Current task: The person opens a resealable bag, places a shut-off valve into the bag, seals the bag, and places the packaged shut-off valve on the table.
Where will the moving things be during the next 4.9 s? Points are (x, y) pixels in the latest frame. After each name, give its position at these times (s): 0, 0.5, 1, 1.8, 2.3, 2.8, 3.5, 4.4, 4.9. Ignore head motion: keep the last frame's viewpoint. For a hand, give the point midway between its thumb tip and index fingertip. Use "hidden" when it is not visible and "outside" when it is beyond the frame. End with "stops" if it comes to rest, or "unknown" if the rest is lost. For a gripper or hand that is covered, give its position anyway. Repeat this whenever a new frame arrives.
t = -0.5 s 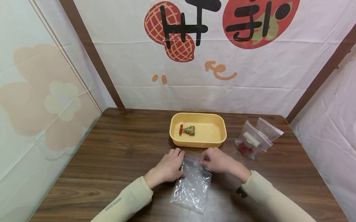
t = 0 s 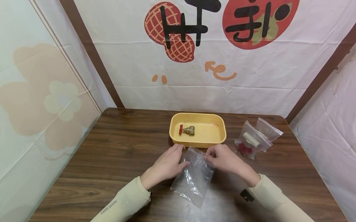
clear resealable plastic bag: (193, 176) (200, 167) (199, 165) (198, 163) (199, 162) (199, 162) (200, 165) stops
left hand: (179, 156) (183, 159) (194, 151) (192, 150) (189, 152) (193, 155) (193, 159) (192, 158) (193, 161)
right hand: (198, 159) (203, 154) (197, 153) (193, 157) (191, 155) (192, 156) (193, 160) stops

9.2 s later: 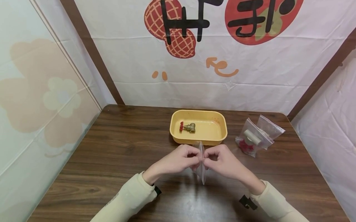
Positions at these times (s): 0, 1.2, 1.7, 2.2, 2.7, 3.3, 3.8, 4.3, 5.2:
left hand: (191, 163) (190, 164) (190, 162) (186, 161) (189, 162) (186, 154) (198, 170) (193, 167) (190, 161)

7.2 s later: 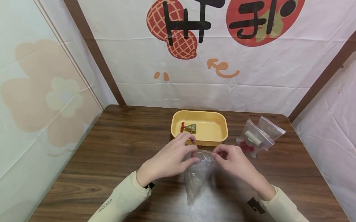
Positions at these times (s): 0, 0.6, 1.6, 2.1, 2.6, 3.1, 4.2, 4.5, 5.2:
clear resealable plastic bag: (198, 173) (199, 168) (197, 164) (197, 164) (197, 168) (194, 166) (189, 158) (188, 159) (186, 158)
left hand: (189, 160) (191, 156) (200, 156) (201, 159) (197, 161) (193, 158) (186, 151) (185, 151) (183, 152)
right hand: (205, 156) (201, 152) (197, 165) (195, 165) (198, 168) (198, 162) (199, 115) (196, 116) (186, 130)

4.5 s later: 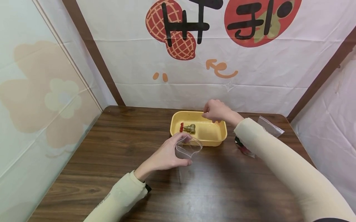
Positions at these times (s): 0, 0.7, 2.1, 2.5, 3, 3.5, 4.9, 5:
brass shut-off valve with red handle: (188, 128) (188, 128) (196, 132) stops
right hand: (195, 116) (186, 130) (197, 130) (193, 129) stops

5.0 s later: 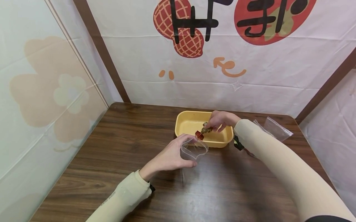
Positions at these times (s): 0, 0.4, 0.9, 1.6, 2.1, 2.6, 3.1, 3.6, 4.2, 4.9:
clear resealable plastic bag: (191, 159) (191, 158) (191, 157) (194, 157) (194, 158) (195, 158) (196, 158) (197, 158) stops
brass shut-off valve with red handle: (203, 131) (203, 130) (203, 128) (205, 126) (206, 126) (209, 126) (212, 123) (213, 126) (207, 137) (204, 143)
left hand: (189, 152) (189, 152) (189, 151) (192, 148) (193, 149) (194, 150) (195, 150) (195, 149) stops
right hand: (200, 129) (201, 127) (200, 125) (201, 123) (201, 123) (204, 122) (207, 120) (209, 123) (202, 134) (199, 141)

